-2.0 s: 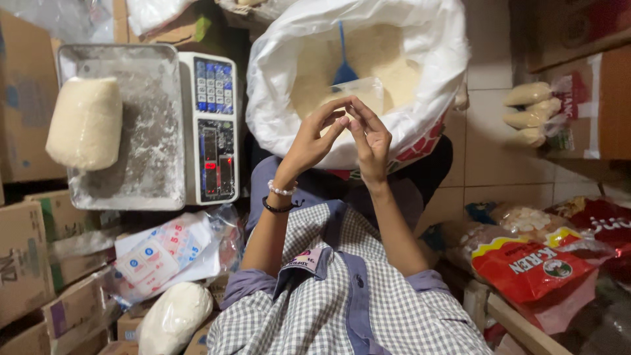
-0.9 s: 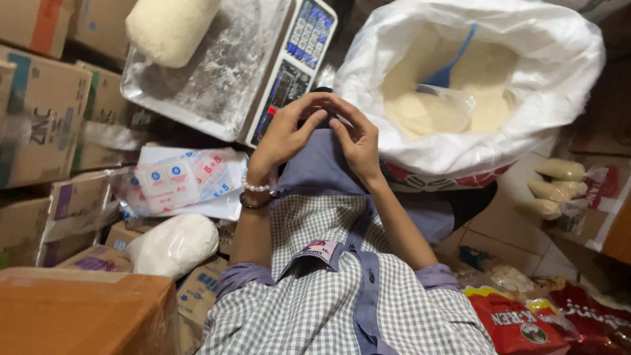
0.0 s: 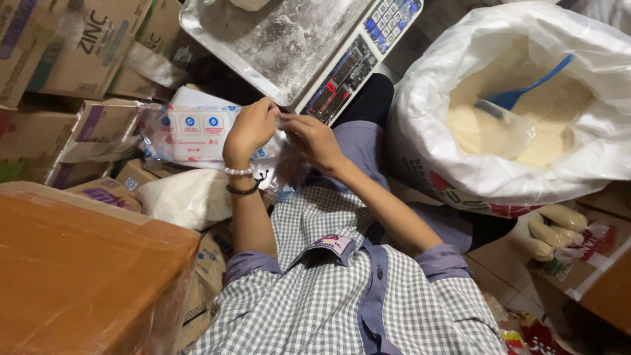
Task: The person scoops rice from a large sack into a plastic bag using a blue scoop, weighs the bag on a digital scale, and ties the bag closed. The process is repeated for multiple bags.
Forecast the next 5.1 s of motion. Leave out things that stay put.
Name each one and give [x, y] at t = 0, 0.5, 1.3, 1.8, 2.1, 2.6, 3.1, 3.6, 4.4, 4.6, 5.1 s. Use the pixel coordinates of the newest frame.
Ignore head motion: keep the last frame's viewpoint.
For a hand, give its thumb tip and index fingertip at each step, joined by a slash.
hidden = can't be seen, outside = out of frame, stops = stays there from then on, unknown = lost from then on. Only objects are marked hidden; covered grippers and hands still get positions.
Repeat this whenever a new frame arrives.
small clear plastic bag: hidden [280, 136] [294, 112] [329, 87] [368, 59] [372, 47] [388, 56] [397, 82] [432, 88] [444, 91] [460, 86]
left hand: [275, 109]/[273, 110] [284, 112]/[280, 118] [308, 116]/[303, 97] [333, 51]/[325, 48] [391, 82]/[364, 61] [356, 46]/[344, 46] [371, 54]/[378, 53] [386, 42]/[380, 75] [421, 58]/[432, 78] [437, 69]/[443, 77] [427, 114]/[449, 111]
right hand: [288, 139]/[281, 125] [287, 147]/[276, 136] [311, 91]/[316, 92] [344, 99]/[343, 94] [362, 84]/[373, 81] [397, 64]/[402, 64] [411, 61]/[407, 66] [428, 71]/[410, 71] [442, 107]/[439, 107] [435, 106]/[444, 101] [462, 107]/[464, 108]

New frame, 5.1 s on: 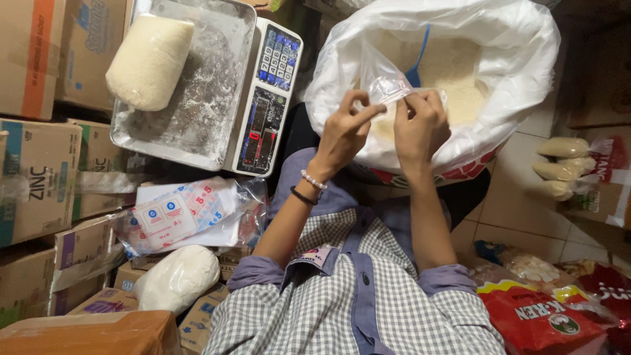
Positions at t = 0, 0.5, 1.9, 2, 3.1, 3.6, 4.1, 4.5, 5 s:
small clear plastic bag: [385, 81] [380, 99] [359, 109] [359, 102] [362, 102] [371, 88] [381, 86] [379, 86] [376, 90]
clear plastic scooping container: [429, 101] [429, 101] [397, 77] [396, 76] [393, 84] [430, 85] [436, 90] [431, 93] [431, 94]
left hand: [368, 117]/[383, 107] [365, 116]/[381, 91] [351, 113]/[370, 97] [349, 113]/[368, 97] [349, 105]/[370, 97] [358, 89]/[370, 69] [368, 91]/[384, 68] [369, 94]/[385, 71] [372, 97]/[386, 72]
right hand: [398, 97]/[400, 97] [376, 117]/[386, 96] [367, 90]/[380, 54] [367, 91]/[379, 54] [406, 73]/[412, 61] [454, 76]/[453, 67] [464, 84]/[462, 76] [449, 86]/[459, 77] [436, 84]/[454, 70]

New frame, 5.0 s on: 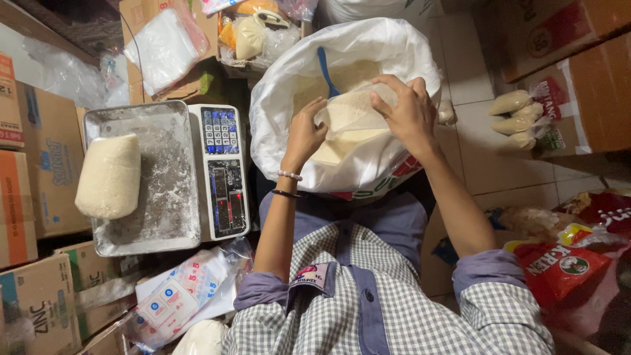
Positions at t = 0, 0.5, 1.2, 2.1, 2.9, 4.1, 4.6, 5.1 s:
small clear plastic bag: [323, 118] [322, 121] [323, 125] [320, 128] [319, 128] [324, 129] [319, 131] [318, 132]
clear plastic scooping container: [359, 110] [357, 111] [357, 110] [355, 108] [354, 107] [363, 107] [354, 111] [347, 129]
left hand: [323, 125]/[326, 101] [321, 129]/[324, 105] [323, 133]/[326, 108] [320, 136]/[324, 112] [319, 138]/[324, 113] [322, 138]/[326, 112] [312, 141]/[318, 116] [310, 142]/[317, 116]
right hand: [366, 98]/[378, 80] [359, 100]/[370, 81] [353, 103]/[366, 80] [349, 105]/[362, 81] [347, 108]/[358, 83] [366, 104]/[379, 79] [345, 133]/[339, 106] [339, 144]/[340, 118]

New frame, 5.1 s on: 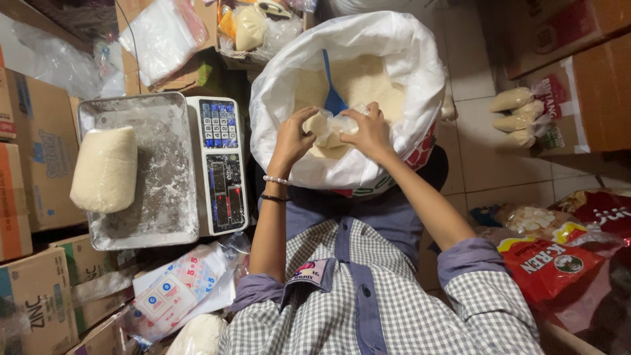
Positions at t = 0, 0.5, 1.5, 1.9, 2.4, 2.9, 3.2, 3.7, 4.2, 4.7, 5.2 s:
clear plastic scooping container: [347, 122] [356, 106] [354, 107] [355, 104] [355, 103] [357, 102] [357, 102] [358, 105] [374, 105] stops
left hand: [309, 135]/[317, 109] [311, 130]/[316, 104] [318, 128]/[323, 104] [319, 128]/[324, 103] [320, 127]/[323, 103] [321, 128]/[324, 104] [321, 128]/[325, 104] [322, 128]/[324, 104] [320, 126]/[323, 103] [319, 127]/[322, 104] [310, 119]/[309, 119]
right hand: [339, 137]/[341, 111] [364, 97]/[371, 80] [359, 106]/[371, 78] [356, 103]/[369, 76] [354, 104]/[366, 74] [355, 103]/[369, 73] [356, 103]/[370, 73] [361, 102]/[374, 73] [382, 102]/[393, 79] [336, 110]/[340, 108] [337, 112]/[338, 118]

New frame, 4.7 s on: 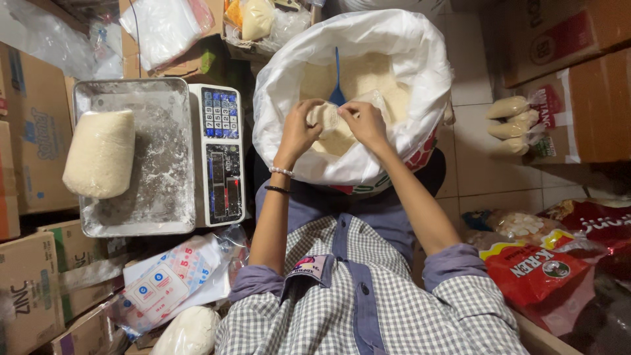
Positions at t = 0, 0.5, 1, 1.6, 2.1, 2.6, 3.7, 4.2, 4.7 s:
small clear plastic bag: [325, 117] [325, 119] [324, 122] [329, 111] [324, 115] [324, 120] [312, 108] [304, 97] [274, 99]
left hand: [319, 124]/[323, 101] [309, 116]/[308, 116] [310, 110]/[307, 111] [315, 96]/[312, 94] [314, 102]/[313, 97] [319, 110]/[316, 100] [295, 103]/[292, 95] [287, 87]/[285, 76] [261, 83]/[252, 74]
right hand: [336, 108]/[340, 106] [337, 110]/[338, 116] [330, 110]/[332, 111] [338, 97]/[341, 101] [334, 106]/[337, 109] [329, 107]/[328, 105] [323, 91]/[333, 93] [319, 72]/[330, 78] [292, 65]/[304, 72]

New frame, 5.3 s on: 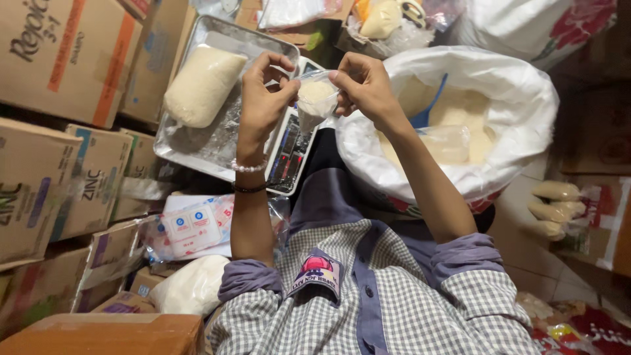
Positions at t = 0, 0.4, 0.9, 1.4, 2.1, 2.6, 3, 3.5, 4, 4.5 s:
small clear plastic bag: [317, 99] [266, 96] [235, 99] [230, 96] stops
left hand: [299, 81]/[291, 69] [252, 85]/[241, 73] [219, 91]/[209, 81] [209, 86]/[198, 78] [225, 80]/[213, 82] [244, 93]/[235, 93] [290, 97]/[285, 93] [331, 107]/[330, 104] [357, 110]/[359, 107] [385, 120]/[386, 116]
right hand: [332, 73]/[341, 83] [282, 75]/[291, 82] [246, 76]/[254, 81] [234, 71]/[247, 75] [248, 68]/[268, 74] [263, 83]/[281, 85] [297, 97]/[307, 94] [333, 104]/[338, 101] [358, 111]/[363, 108] [385, 121]/[395, 118]

